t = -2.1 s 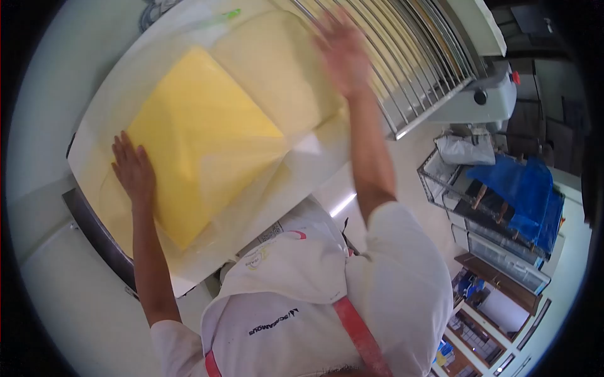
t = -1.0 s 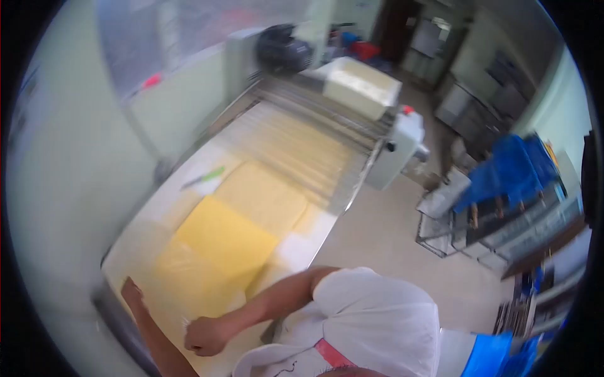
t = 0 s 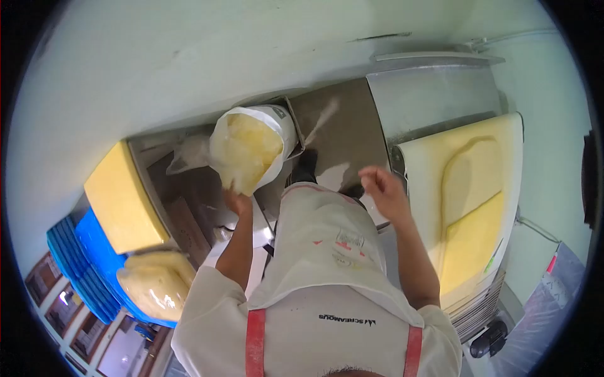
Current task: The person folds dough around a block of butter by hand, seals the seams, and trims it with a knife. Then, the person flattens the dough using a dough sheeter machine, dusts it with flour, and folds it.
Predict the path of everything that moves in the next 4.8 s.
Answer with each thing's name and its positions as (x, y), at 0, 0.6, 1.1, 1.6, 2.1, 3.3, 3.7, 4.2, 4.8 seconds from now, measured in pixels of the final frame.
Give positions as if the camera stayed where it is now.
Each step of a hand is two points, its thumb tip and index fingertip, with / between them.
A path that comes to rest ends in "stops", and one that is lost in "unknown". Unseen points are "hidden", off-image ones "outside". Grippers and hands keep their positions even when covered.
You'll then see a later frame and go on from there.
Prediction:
pale pastry dough: (470, 203) (470, 203) (470, 203) (411, 228) (418, 238) (404, 229) (402, 227) (398, 225) (397, 216)
left hand: (238, 186)/(231, 177) (248, 135)/(250, 130) (498, 264)/(504, 261) (471, 298)/(471, 288) (514, 271)/(507, 273) (504, 234)/(505, 230) (499, 233)/(495, 230) (497, 244)/(493, 240) (495, 256)/(494, 252)
right hand: (363, 181)/(362, 174) (425, 251)/(423, 243) (430, 313)/(427, 314) (441, 316)/(440, 313) (455, 316)/(464, 315) (500, 240)/(501, 236) (498, 240)/(495, 236) (497, 247)/(493, 243) (496, 258)/(493, 257)

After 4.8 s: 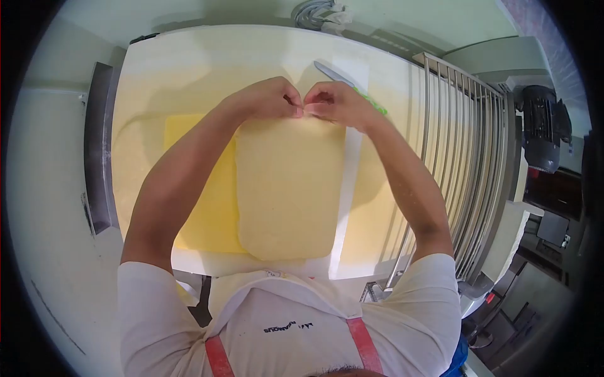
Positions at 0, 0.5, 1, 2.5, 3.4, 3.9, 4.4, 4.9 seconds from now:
pale pastry dough: (274, 184) (276, 187) (281, 185) (252, 199) (260, 200) (265, 206) (265, 210) (266, 211)
left hand: (297, 116)/(290, 116) (316, 114)/(311, 114) (344, 120)/(342, 122) (243, 261)/(238, 255) (236, 260)/(239, 258) (255, 263)/(258, 255) (271, 260)/(271, 253) (284, 262)/(284, 255)
right hand: (307, 111)/(309, 112) (329, 113)/(330, 120) (386, 135)/(381, 125) (247, 257)/(237, 236) (248, 259)/(245, 261) (264, 262)/(262, 261) (283, 264)/(281, 265) (300, 260)/(297, 263)

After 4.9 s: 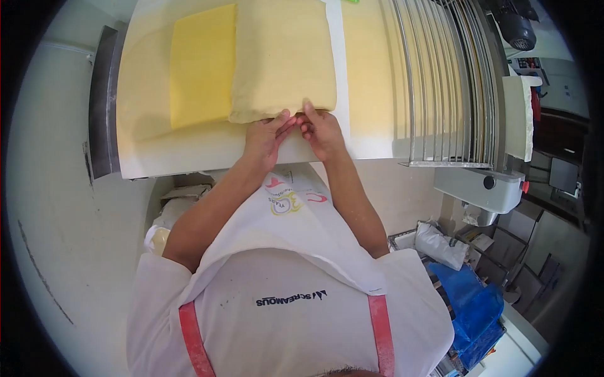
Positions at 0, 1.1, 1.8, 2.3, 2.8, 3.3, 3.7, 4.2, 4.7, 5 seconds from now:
pale pastry dough: (264, 61) (269, 60) (144, 81) (145, 84) (128, 59) (224, 46) (228, 33) (234, 42) (234, 48) (231, 41)
left hand: (287, 110)/(287, 110) (317, 112)/(319, 113) (120, 131)/(114, 133) (125, 115)/(124, 115) (122, 109)/(118, 101) (186, 36)/(187, 25) (210, 4)/outside (228, 0)/outside (222, 1)/(221, 7) (220, 3)/(217, 9)
right hand: (304, 107)/(301, 117) (325, 110)/(320, 114) (164, 22)/(164, 9) (129, 63)/(127, 57) (131, 18)/(123, 25) (235, 2)/outside (224, 1)/outside outside (235, 0)/(242, 4) outside

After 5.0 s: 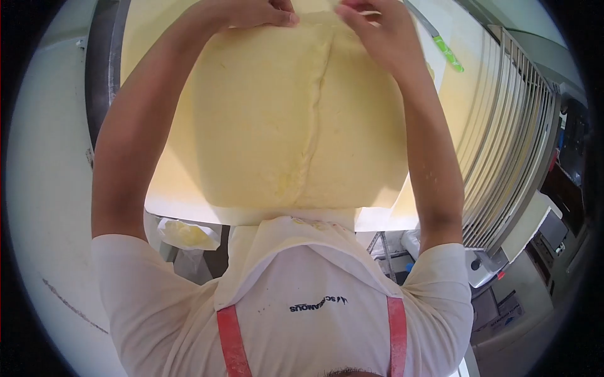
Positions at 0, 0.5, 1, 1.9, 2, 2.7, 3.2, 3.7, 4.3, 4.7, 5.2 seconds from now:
pale pastry dough: (307, 118) (311, 114) (307, 113) (323, 128) (322, 134) (338, 173) (336, 191) (320, 197) (305, 173) (308, 164) (302, 167)
left hand: (292, 22)/(283, 25) (260, 22)/(253, 27) (237, 22)/(234, 28) (352, 24)/(339, 27) (358, 23)/(339, 25) (362, 106)/(377, 65) (356, 156)/(380, 119) (275, 197)/(290, 168) (285, 223)/(291, 218) (289, 211)/(292, 208) (273, 212)/(277, 206)
right hand: (335, 12)/outside (364, 145)/(363, 131) (351, 160)/(349, 148) (256, 177)/(301, 116) (255, 184)/(295, 127) (281, 217)/(287, 197) (272, 230)/(277, 217) (282, 231)/(283, 223) (297, 222)/(296, 215) (298, 213)/(307, 212) (294, 214)/(303, 204)

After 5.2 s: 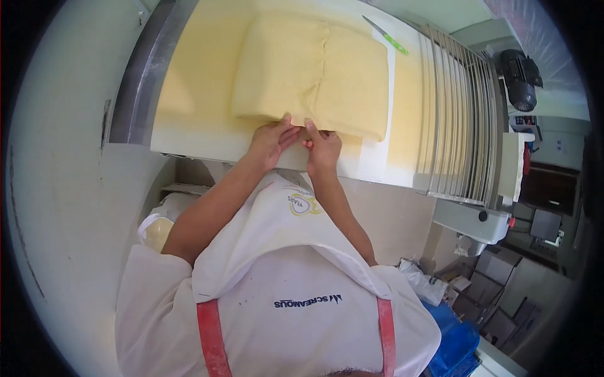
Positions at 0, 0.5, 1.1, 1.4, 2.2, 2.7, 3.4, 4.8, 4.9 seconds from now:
left hand: (291, 117)/(292, 123) (278, 118)/(280, 123) (265, 113)/(267, 117) (259, 116)/(262, 122) (243, 115)/(244, 123) (257, 130)/(252, 128) (300, 113)/(304, 102) (209, 76)/(201, 57) (209, 75)/(201, 57)
right hand: (307, 122)/(313, 123) (293, 127)/(297, 122) (285, 121)/(288, 118) (275, 119)/(277, 118) (284, 122)/(280, 125) (317, 130)/(319, 134) (320, 105)/(327, 103) (322, 48)/(328, 50) (322, 44)/(328, 46)

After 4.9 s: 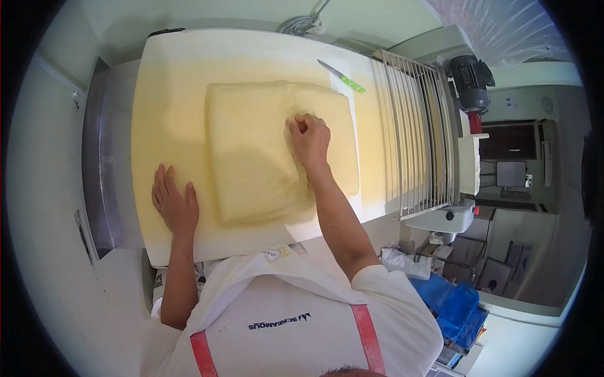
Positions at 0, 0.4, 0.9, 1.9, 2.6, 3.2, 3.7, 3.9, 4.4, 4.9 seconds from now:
green-handled knife: (343, 77) (343, 77) (343, 77) (356, 112) (347, 106) (360, 232) (260, 145) (190, 125) (205, 106) (211, 215)
left hand: (187, 185)/(170, 167) (187, 184)/(170, 166) (190, 184)/(173, 168) (346, 134)/(344, 108) (358, 128)/(356, 105) (369, 134)/(364, 117) (277, 137)/(280, 141) (193, 112)/(192, 103) (206, 103)/(206, 92) (212, 209)/(208, 196)
right hand: (292, 125)/(299, 125) (295, 108)/(300, 109) (299, 91)/(301, 92) (370, 119)/(370, 109) (363, 120)/(360, 111) (371, 237)/(373, 226) (345, 211)/(341, 192) (328, 214)/(326, 196) (314, 200)/(311, 185) (317, 219)/(310, 206)

